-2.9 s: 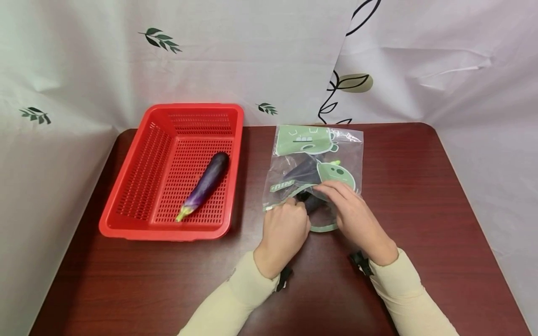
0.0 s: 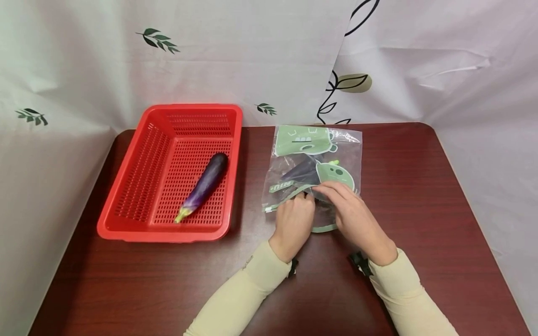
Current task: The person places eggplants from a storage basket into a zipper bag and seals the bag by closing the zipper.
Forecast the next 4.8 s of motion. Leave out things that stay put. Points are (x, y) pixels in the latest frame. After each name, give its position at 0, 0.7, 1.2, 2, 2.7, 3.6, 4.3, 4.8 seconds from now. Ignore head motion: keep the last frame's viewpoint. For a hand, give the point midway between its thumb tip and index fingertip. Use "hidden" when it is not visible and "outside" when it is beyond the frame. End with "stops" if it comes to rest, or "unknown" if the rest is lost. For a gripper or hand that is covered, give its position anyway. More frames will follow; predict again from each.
left hand: (305, 204) (305, 203) (305, 203) (304, 206) (307, 211) (302, 204) (289, 197) (277, 191)

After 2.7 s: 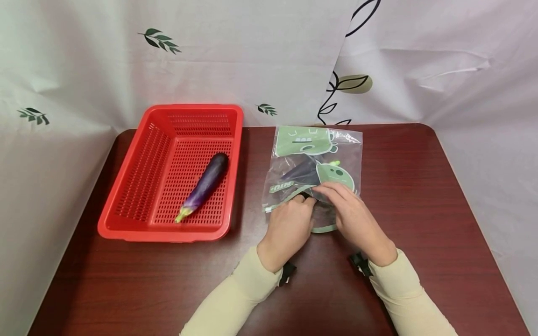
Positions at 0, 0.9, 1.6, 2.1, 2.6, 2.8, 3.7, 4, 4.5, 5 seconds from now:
left hand: (307, 211) (302, 204) (290, 197) (278, 191) (266, 185) (258, 180) (230, 167) (218, 166) (204, 165) (198, 173)

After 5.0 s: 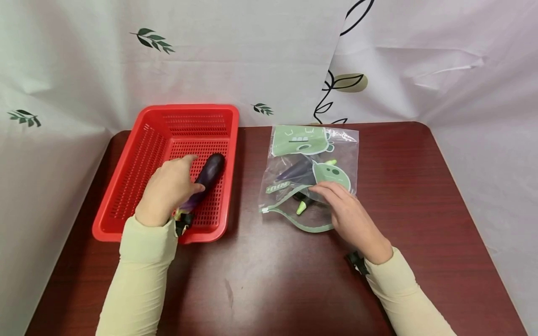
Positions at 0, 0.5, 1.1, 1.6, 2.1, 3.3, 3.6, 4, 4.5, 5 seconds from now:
purple eggplant with yellow-green stem: (204, 183) (204, 183) (204, 183) (204, 183) (205, 184) (201, 182) (198, 177) (196, 174) (195, 171) (198, 169)
left hand: (193, 174) (191, 179) (189, 183) (183, 199) (183, 204) (181, 203) (178, 201) (175, 198) (174, 194) (177, 193)

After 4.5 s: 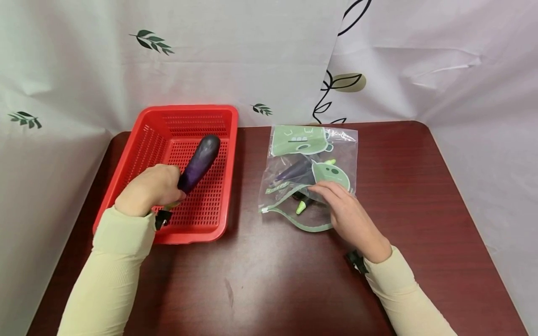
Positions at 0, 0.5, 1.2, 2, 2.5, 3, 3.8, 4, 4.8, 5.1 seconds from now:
purple eggplant with yellow-green stem: (194, 170) (198, 168) (203, 170) (217, 174) (229, 178) (241, 185) (257, 195) (261, 198) (272, 215) (278, 220)
left hand: (174, 194) (177, 193) (182, 193) (195, 193) (206, 198) (217, 205) (233, 212) (236, 217) (247, 234) (250, 239)

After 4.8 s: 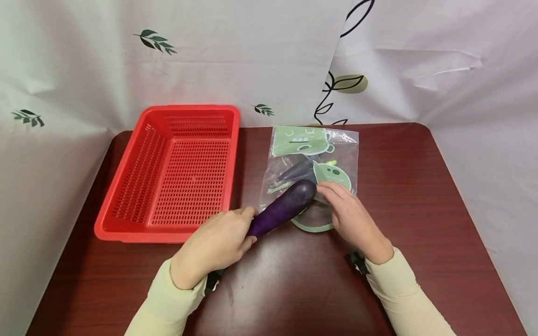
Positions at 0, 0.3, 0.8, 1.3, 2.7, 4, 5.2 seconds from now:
purple eggplant with yellow-green stem: (274, 215) (280, 220) (284, 223) (289, 223) (303, 219) (316, 209) (320, 201)
left hand: (248, 234) (251, 239) (255, 243) (261, 242) (279, 240) (296, 225) (301, 216)

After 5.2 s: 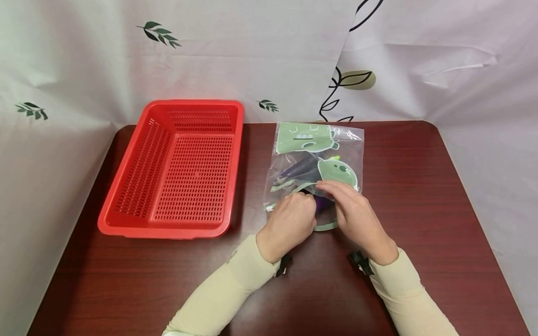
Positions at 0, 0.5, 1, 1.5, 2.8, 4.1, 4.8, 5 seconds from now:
purple eggplant with yellow-green stem: (324, 200) (327, 198) (329, 197) (330, 194) stops
left hand: (305, 214) (308, 216) (310, 212) (309, 209) (305, 209) (265, 216) (269, 217) (270, 216)
right hand: (324, 192) (324, 192) (323, 192) (325, 191) (326, 195) (340, 216) (335, 218) (327, 215)

